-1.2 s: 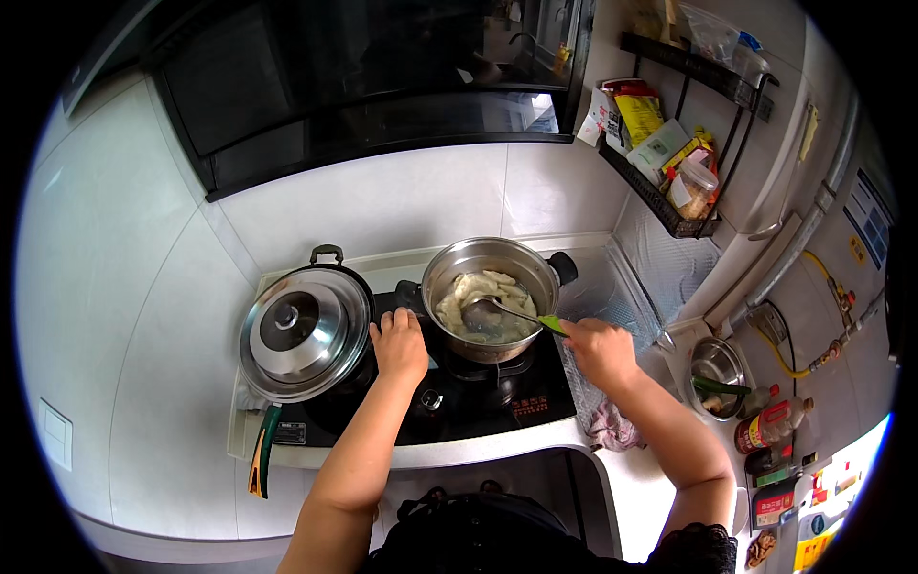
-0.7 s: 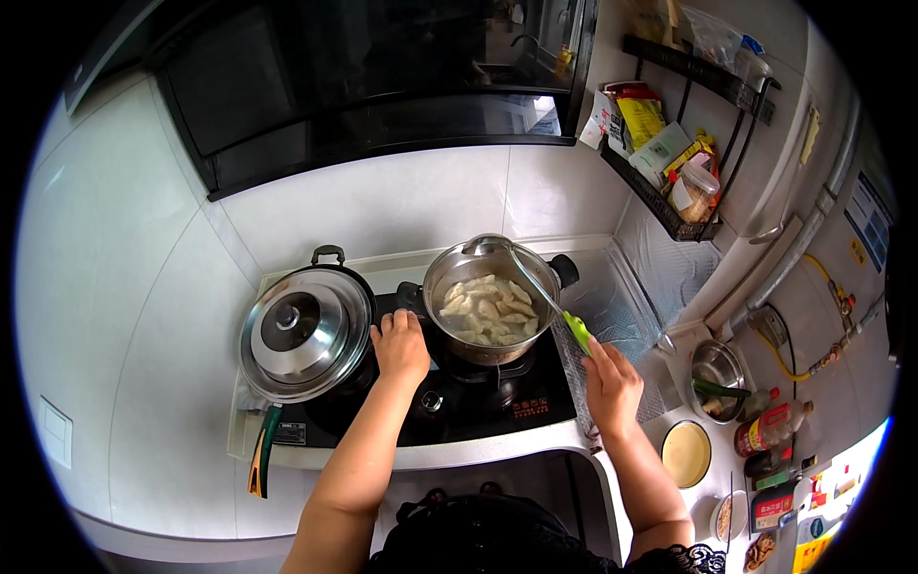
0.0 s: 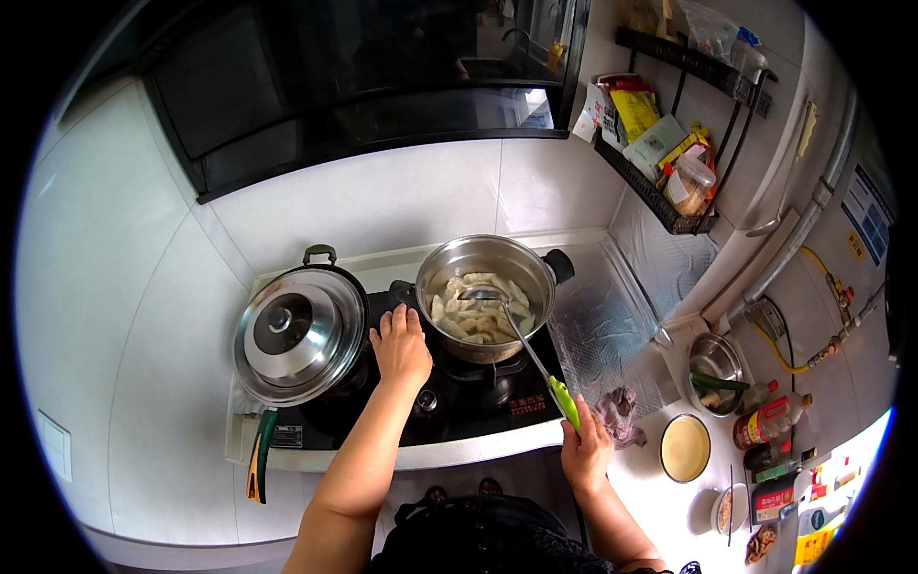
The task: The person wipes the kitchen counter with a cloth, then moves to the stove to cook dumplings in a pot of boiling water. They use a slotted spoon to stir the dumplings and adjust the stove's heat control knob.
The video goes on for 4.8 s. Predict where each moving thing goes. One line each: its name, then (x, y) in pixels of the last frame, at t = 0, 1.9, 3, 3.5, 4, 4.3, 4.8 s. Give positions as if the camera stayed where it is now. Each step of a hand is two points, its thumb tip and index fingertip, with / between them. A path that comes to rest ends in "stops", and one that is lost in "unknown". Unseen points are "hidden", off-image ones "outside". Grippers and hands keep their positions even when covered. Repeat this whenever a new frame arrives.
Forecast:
metal ladle with green handle: (531, 352) (517, 316) (531, 331) (522, 328) (512, 307) (522, 277) (540, 322)
right hand: (567, 423)/(581, 397) (569, 348)/(558, 326) (582, 335)/(571, 318) (567, 342)/(559, 328) (553, 336)/(544, 314) (576, 315)/(566, 293) (589, 321)/(582, 314)

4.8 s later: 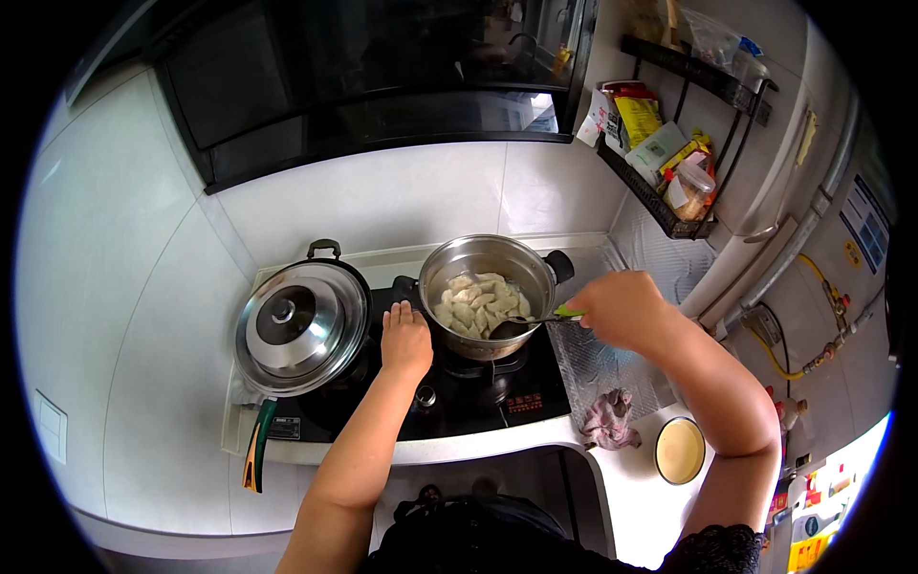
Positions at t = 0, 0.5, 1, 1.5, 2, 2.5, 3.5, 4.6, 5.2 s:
metal ladle with green handle: (541, 319) (537, 310) (518, 301) (537, 305) (538, 329) (514, 317) (519, 326) (526, 334) (525, 334)
right hand: (588, 319)/(581, 313) (586, 325)/(572, 316) (564, 329)/(551, 312) (592, 348)/(590, 325) (592, 329)/(586, 315) (561, 335)/(557, 319) (555, 391)/(562, 371) (543, 411)/(560, 378) (542, 410)/(561, 377)

